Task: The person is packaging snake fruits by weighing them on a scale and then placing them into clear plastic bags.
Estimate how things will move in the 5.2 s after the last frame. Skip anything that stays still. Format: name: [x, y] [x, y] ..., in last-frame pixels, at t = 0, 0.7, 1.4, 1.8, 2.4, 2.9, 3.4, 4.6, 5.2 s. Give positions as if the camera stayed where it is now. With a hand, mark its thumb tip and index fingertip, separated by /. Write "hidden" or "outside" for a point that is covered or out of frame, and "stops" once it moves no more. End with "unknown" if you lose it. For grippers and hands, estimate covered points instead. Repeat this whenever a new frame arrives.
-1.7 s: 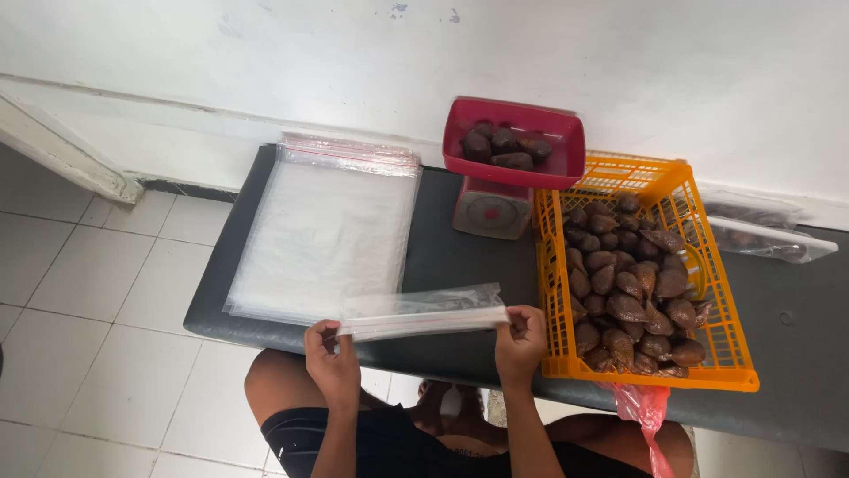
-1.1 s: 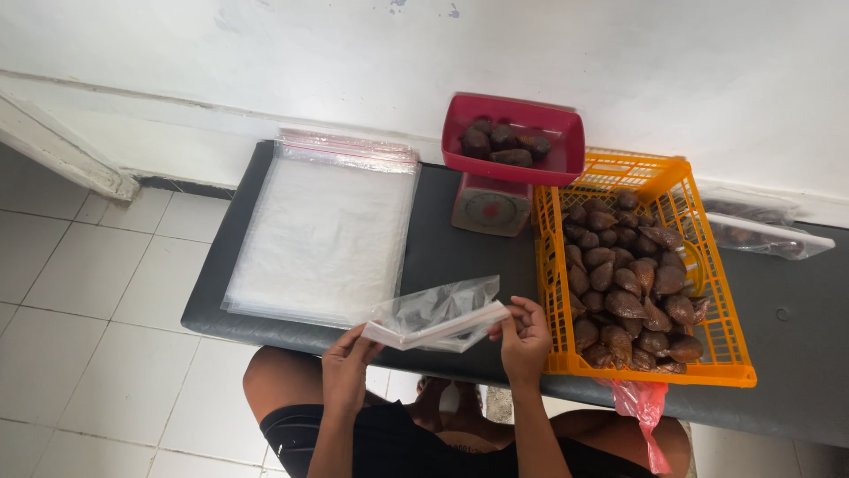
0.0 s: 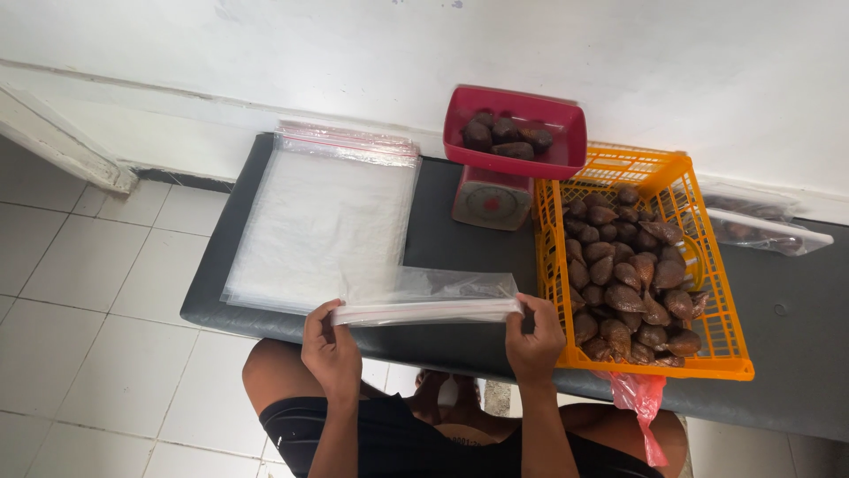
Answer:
clear plastic bag: [427, 300] [429, 299] [441, 331] [433, 326] [431, 308] [443, 307] [439, 303] [426, 317] [451, 298]
left hand: [334, 318]/[338, 303] [346, 313]/[345, 307] [358, 340]/[349, 353] [360, 335]/[357, 336] [342, 309]/[334, 322] [359, 325]/[344, 307] [360, 323]/[356, 313] [344, 323]/[342, 313] [374, 299]/[380, 288]
right hand: [521, 309]/[517, 299] [514, 307]/[514, 296] [524, 330]/[534, 317] [511, 330]/[514, 304] [517, 300]/[531, 304] [526, 303]/[541, 307] [522, 304]/[522, 296] [505, 307]/[502, 301] [520, 299]/[519, 282]

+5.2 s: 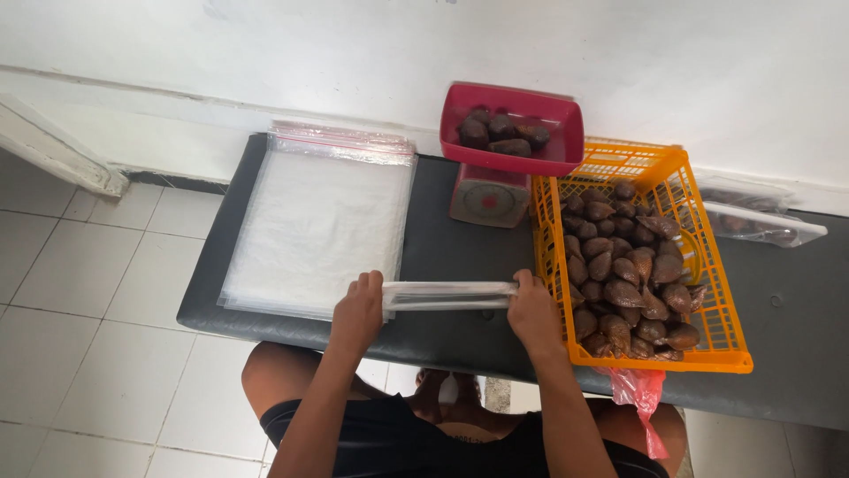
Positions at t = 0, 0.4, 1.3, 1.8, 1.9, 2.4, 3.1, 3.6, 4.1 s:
clear plastic bag: [447, 296] [450, 300] [448, 284] [458, 303] [457, 304] [459, 296] stops
left hand: [370, 299]/[376, 288] [383, 293]/[386, 286] [432, 300]/[434, 289] [444, 319]/[440, 315] [432, 310]/[433, 302] [441, 336]/[441, 299] [439, 280]/[441, 273] [432, 279]/[438, 271] [421, 294]/[423, 291]
right hand: [516, 295]/[516, 279] [513, 298]/[516, 291] [475, 299]/[476, 297] [482, 322]/[477, 307] [484, 330]/[478, 290] [480, 334]/[482, 297] [494, 275]/[487, 257] [495, 278]/[488, 267] [504, 309]/[490, 280]

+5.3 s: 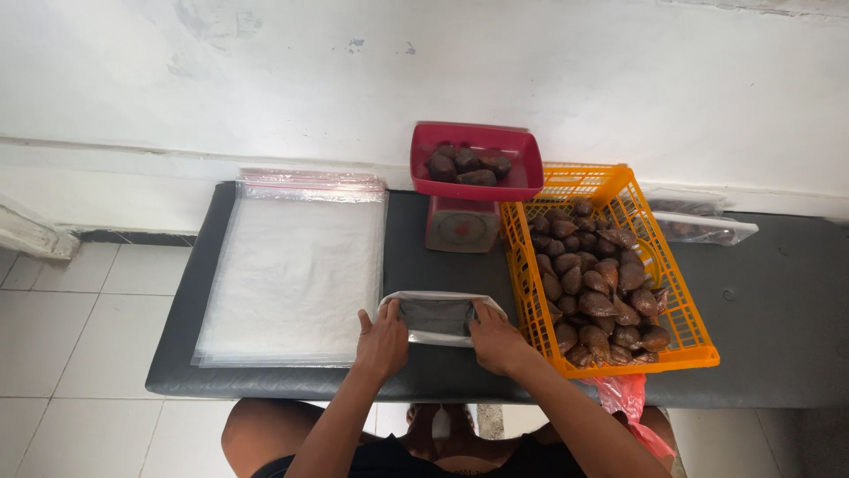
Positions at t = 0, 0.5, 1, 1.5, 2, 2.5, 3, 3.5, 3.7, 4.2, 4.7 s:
brown snake fruit: [495, 165] [495, 165] [493, 157] [430, 308] [393, 321] stops
brown snake fruit: [476, 178] [476, 178] [476, 178] [476, 178] [476, 178] [477, 173] [477, 169] [431, 308] [421, 317] stops
left hand: [396, 342]/[398, 326] [401, 356]/[400, 332] [391, 331]/[377, 310] stops
right hand: [486, 340]/[480, 329] [494, 195]/[495, 197] [505, 165]/[505, 167] [430, 319]/[429, 302] [400, 331]/[399, 319] [460, 192]/[460, 183] [484, 179]/[487, 159] [426, 318]/[441, 309] [419, 328]/[428, 324] [485, 148]/[487, 145] [477, 173]/[464, 159]

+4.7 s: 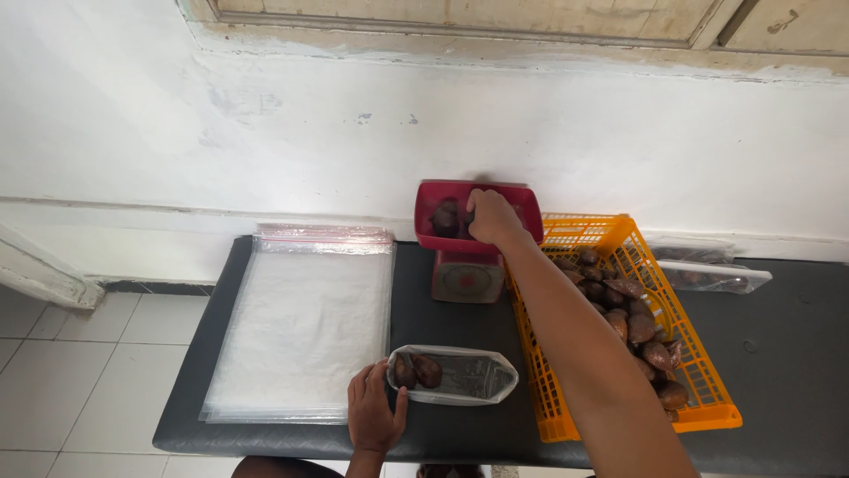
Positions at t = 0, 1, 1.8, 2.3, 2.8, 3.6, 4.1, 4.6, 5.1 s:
brown snake fruit: [471, 215] [451, 378] stops
brown snake fruit: [444, 223] [444, 223] [444, 223] [445, 221] [491, 333] [481, 382] [472, 384] stops
brown snake fruit: [448, 207] [448, 207] [448, 207] [448, 207] [448, 207] [448, 207] [448, 207] [441, 213] [482, 243]
left hand: [403, 388]/[388, 364] [400, 389]/[386, 365] [398, 389]/[386, 367] [397, 390]/[385, 369] [390, 386]/[387, 371] [483, 380]/[487, 374] [445, 429]/[448, 419] [419, 436]/[422, 426] [418, 412]/[423, 403]
right hand: [481, 227]/[468, 214] [453, 396]/[448, 369] [447, 217]/[451, 204] [443, 221]/[445, 213] [502, 335]/[494, 319] [477, 383]/[471, 362] [497, 261]/[498, 250] [453, 214]/[437, 204] [474, 252]/[487, 237]

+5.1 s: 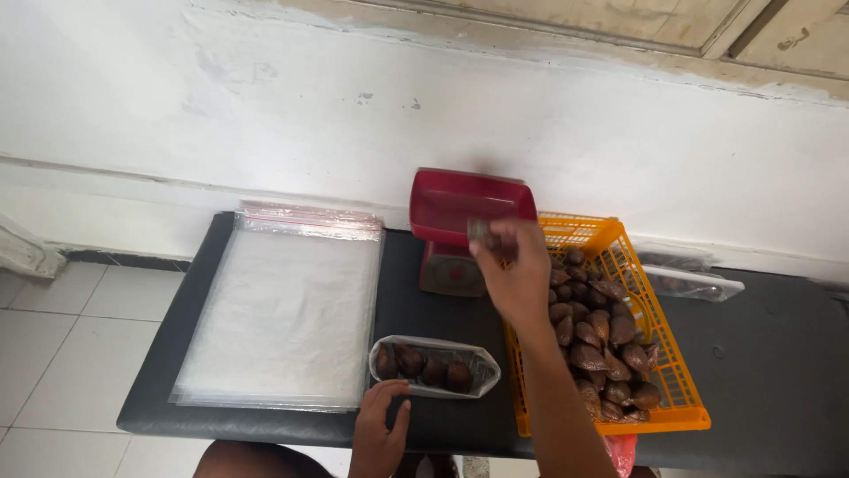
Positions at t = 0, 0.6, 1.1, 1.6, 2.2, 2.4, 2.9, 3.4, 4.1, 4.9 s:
clear plastic bag: [434, 366] [434, 366] [432, 364] [424, 375] [413, 378] [404, 377] [408, 379] [409, 374] [409, 369] [418, 368]
brown snake fruit: [386, 361] [386, 361] [386, 361] [383, 379] [376, 384] [370, 380] [373, 382] [366, 378] [373, 380] [383, 375]
brown snake fruit: [409, 360] [409, 360] [409, 360] [403, 377] [397, 384] [390, 380] [396, 380] [392, 374] [395, 372] [407, 371]
brown snake fruit: [432, 372] [432, 372] [432, 372] [428, 382] [422, 391] [413, 388] [421, 382] [416, 375] [422, 373] [436, 372]
brown snake fruit: [458, 376] [458, 376] [458, 376] [450, 382] [442, 391] [432, 390] [440, 381] [436, 372] [442, 373] [455, 367]
brown snake fruit: [486, 236] [475, 364] [472, 361] [464, 365] [451, 369] [441, 368] [454, 367] [455, 366] [449, 356] [466, 357]
left hand: [405, 401]/[410, 391] [462, 400]/[468, 382] [375, 361]/[358, 342] [362, 363]/[364, 368] [353, 381]/[355, 371] [346, 366]/[348, 367] [339, 380]/[347, 369] [332, 378]/[337, 377] [353, 377]/[348, 370] [358, 374]/[345, 369]
right hand: [477, 245]/[491, 230] [482, 381]/[478, 361] [485, 373]/[493, 352] [482, 366]/[479, 362] [479, 357]/[471, 359] [464, 365]/[457, 358] [477, 364]/[473, 359] [479, 359]/[473, 360] [463, 355]/[464, 354] [486, 346]/[482, 351]

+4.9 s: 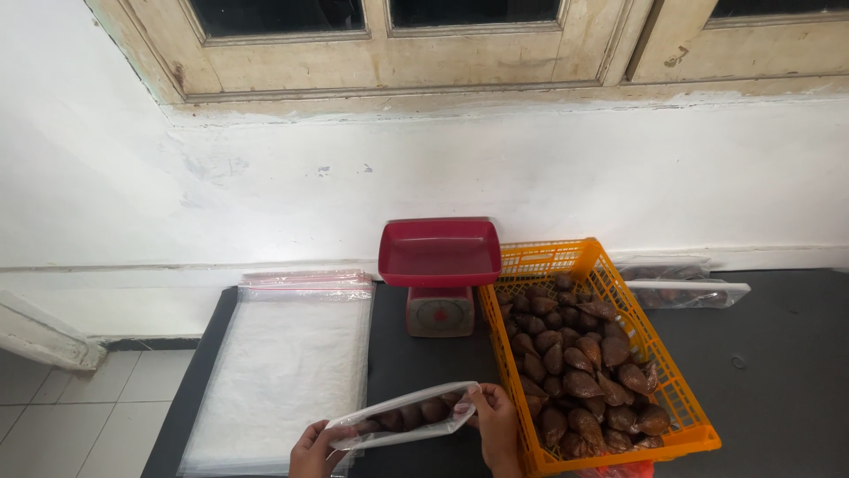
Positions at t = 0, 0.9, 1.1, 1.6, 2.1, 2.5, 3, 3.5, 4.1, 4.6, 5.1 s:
clear plastic bag: [403, 416] [397, 412] [398, 412] [401, 408] [404, 416] [393, 418] [391, 412] [391, 420] [381, 410] [388, 409] [394, 411]
brown snake fruit: [367, 426] [356, 424] [354, 423] [363, 421] [364, 433] [358, 434] [352, 435] [345, 436] [342, 434] [339, 431] hidden
brown snake fruit: [390, 420] [382, 417] [380, 416] [384, 416] [386, 424] [380, 422] [373, 419] [371, 426] [368, 425] [366, 424] hidden
brown snake fruit: [411, 416] [405, 412] [403, 411] [405, 412] [408, 420] [402, 418] [395, 415] [393, 420] [392, 421] [391, 422] hidden
brown snake fruit: [434, 409] [429, 406] [428, 405] [427, 407] [431, 415] [426, 413] [419, 411] [416, 413] [416, 415] [416, 418] hidden
brown snake fruit: [452, 398] hidden hidden [448, 398] [451, 405] [447, 405] [442, 404] [438, 405] [438, 407] [437, 410] hidden
left hand: [346, 428]/[335, 426] [318, 428]/[326, 422] [320, 428]/[321, 421] [315, 420]/[325, 423] [340, 433]/[347, 415] [308, 427]/[312, 422] [304, 426]/[308, 430] [318, 426]/[318, 417] [293, 425]/[299, 423] [307, 420]/[313, 417] [300, 418]/[300, 406]
right hand: [471, 385]/[469, 391] [478, 389]/[469, 392] [479, 391]/[474, 386] [483, 392]/[475, 392] [461, 387]/[465, 390] [475, 380]/[468, 380] [479, 378]/[464, 386] [472, 381]/[459, 385] [467, 380]/[462, 381] [469, 382]/[468, 386] [492, 378]/[493, 367]

